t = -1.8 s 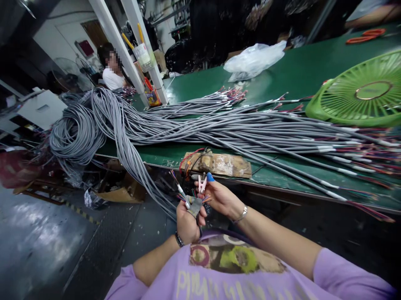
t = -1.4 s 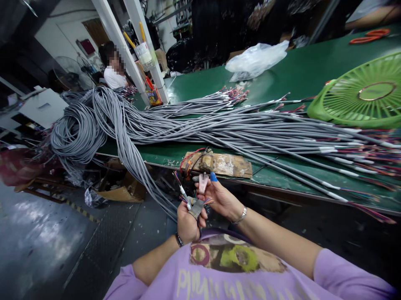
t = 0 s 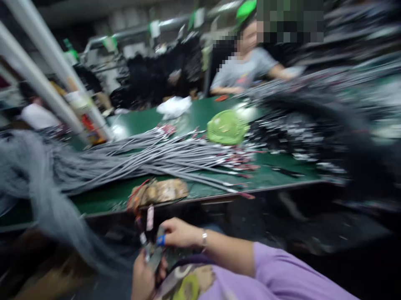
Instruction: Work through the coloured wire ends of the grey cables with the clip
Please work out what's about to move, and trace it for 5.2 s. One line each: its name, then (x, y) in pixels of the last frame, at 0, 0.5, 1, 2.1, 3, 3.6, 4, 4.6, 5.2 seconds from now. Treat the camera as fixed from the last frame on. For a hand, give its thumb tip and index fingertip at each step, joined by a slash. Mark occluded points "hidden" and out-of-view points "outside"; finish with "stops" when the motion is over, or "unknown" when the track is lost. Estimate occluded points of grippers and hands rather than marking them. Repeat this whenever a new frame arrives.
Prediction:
bunch of grey cables with coloured wire ends: (147, 247) (142, 242) (136, 236) (139, 236) (140, 237) (140, 240) (137, 239) (137, 238) (144, 243)
right hand: (157, 244)/(162, 241) (156, 223)/(164, 226) (153, 206)/(155, 216) (152, 204)/(148, 216) (151, 203)/(149, 214) (153, 204)/(149, 216) (152, 207)/(149, 215) (152, 204)/(148, 213) (155, 233)/(159, 235)

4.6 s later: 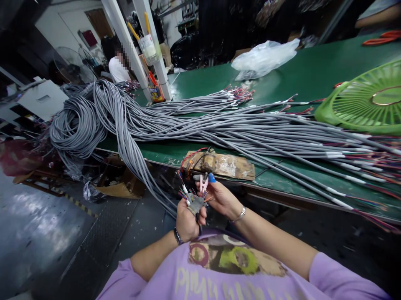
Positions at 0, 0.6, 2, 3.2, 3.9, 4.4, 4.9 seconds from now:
bunch of grey cables with coloured wire ends: (187, 197) (192, 204) (191, 206) (186, 202) (190, 196) (184, 200) (189, 198)
left hand: (200, 198)/(200, 202) (205, 205)/(203, 213) (206, 208)/(207, 222) (200, 201)/(201, 208) (203, 198)/(204, 204) (196, 200)/(198, 203) (201, 196)/(202, 202)
right hand: (208, 174)/(200, 180) (206, 201)/(208, 204) (201, 206)/(202, 208) (211, 181)/(205, 190) (208, 176)/(200, 182) stops

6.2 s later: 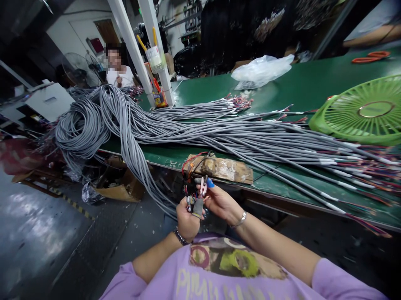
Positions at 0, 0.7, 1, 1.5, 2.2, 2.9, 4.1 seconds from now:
bunch of grey cables with coloured wire ends: (190, 203) (198, 211) (189, 207) (186, 209) (178, 202) (188, 198) (190, 200)
left hand: (201, 200)/(199, 204) (213, 217)/(206, 221) (201, 205)/(200, 213) (196, 206)/(201, 216) (190, 199)/(195, 207) (202, 199)/(204, 207) (204, 199)/(204, 209)
right hand: (205, 180)/(200, 184) (201, 210)/(205, 212) (208, 204)/(206, 207) (198, 203)/(201, 206) (207, 196)/(210, 202) (208, 179)/(200, 187) (207, 178)/(200, 184)

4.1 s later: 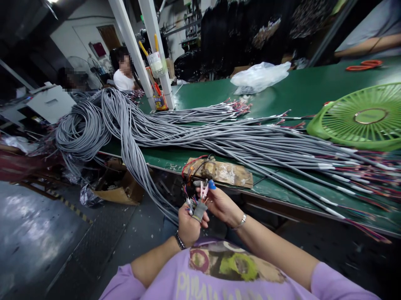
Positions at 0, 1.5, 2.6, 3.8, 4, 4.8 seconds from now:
bunch of grey cables with coloured wire ends: (190, 204) (192, 208) (198, 217) (176, 212) (181, 216) (190, 265)
left hand: (204, 203)/(204, 213) (202, 208)/(201, 211) (204, 214)/(200, 207) (188, 206)/(196, 208) (195, 213)/(202, 211) (242, 271)/(238, 259)
right hand: (208, 181)/(200, 188) (208, 183)/(201, 187) (207, 182)/(201, 186) (217, 203)/(213, 206) (229, 211)/(225, 212) (241, 271)/(232, 258)

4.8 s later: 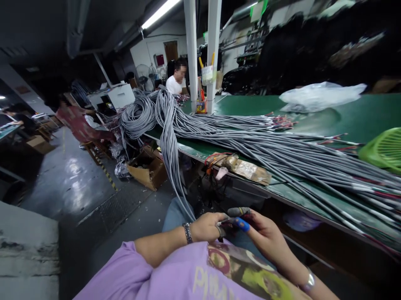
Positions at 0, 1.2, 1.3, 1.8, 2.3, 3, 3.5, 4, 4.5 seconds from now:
bunch of grey cables with coloured wire ends: (195, 218) (215, 196) (215, 195) (212, 191) (208, 190) (205, 190) (211, 194) stops
left hand: (237, 232)/(237, 230) (231, 201)/(223, 207) (230, 197)/(222, 204) (227, 194)/(221, 203) (221, 190)/(218, 200) (218, 189)/(215, 199) (225, 197)/(219, 207) (221, 192)/(216, 204) (224, 195)/(217, 207)
right hand: (236, 222)/(231, 218) (225, 194)/(227, 197) (225, 193)/(226, 196) (224, 189)/(225, 193) (221, 187)/(223, 194) (224, 186)/(223, 192) (221, 190)/(222, 195) (224, 190)/(226, 196) (220, 188)/(222, 194)

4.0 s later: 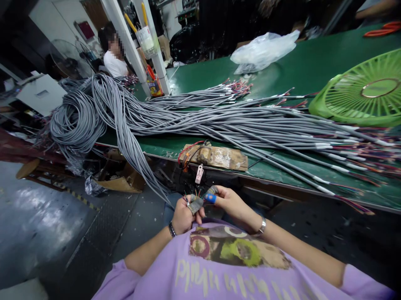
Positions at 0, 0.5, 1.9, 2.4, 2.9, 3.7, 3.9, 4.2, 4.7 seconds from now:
bunch of grey cables with coloured wire ends: (189, 203) (192, 204) (187, 193) (185, 195) (185, 194) (182, 195) (184, 194) (185, 194) (186, 201)
left hand: (203, 198)/(202, 211) (207, 200)/(204, 216) (199, 191)/(196, 197) (198, 189)/(197, 196) (198, 188)/(197, 195) (195, 189)/(195, 195) (196, 187)/(197, 194) (197, 187)/(198, 193) (198, 194)/(199, 202)
right hand: (206, 195)/(209, 198) (201, 196)/(205, 198) (205, 164)/(196, 173) (202, 169)/(196, 175) (201, 167)/(197, 173) (201, 170)/(197, 176) (201, 169)/(197, 175) (201, 169)/(197, 173) (205, 179)/(200, 191)

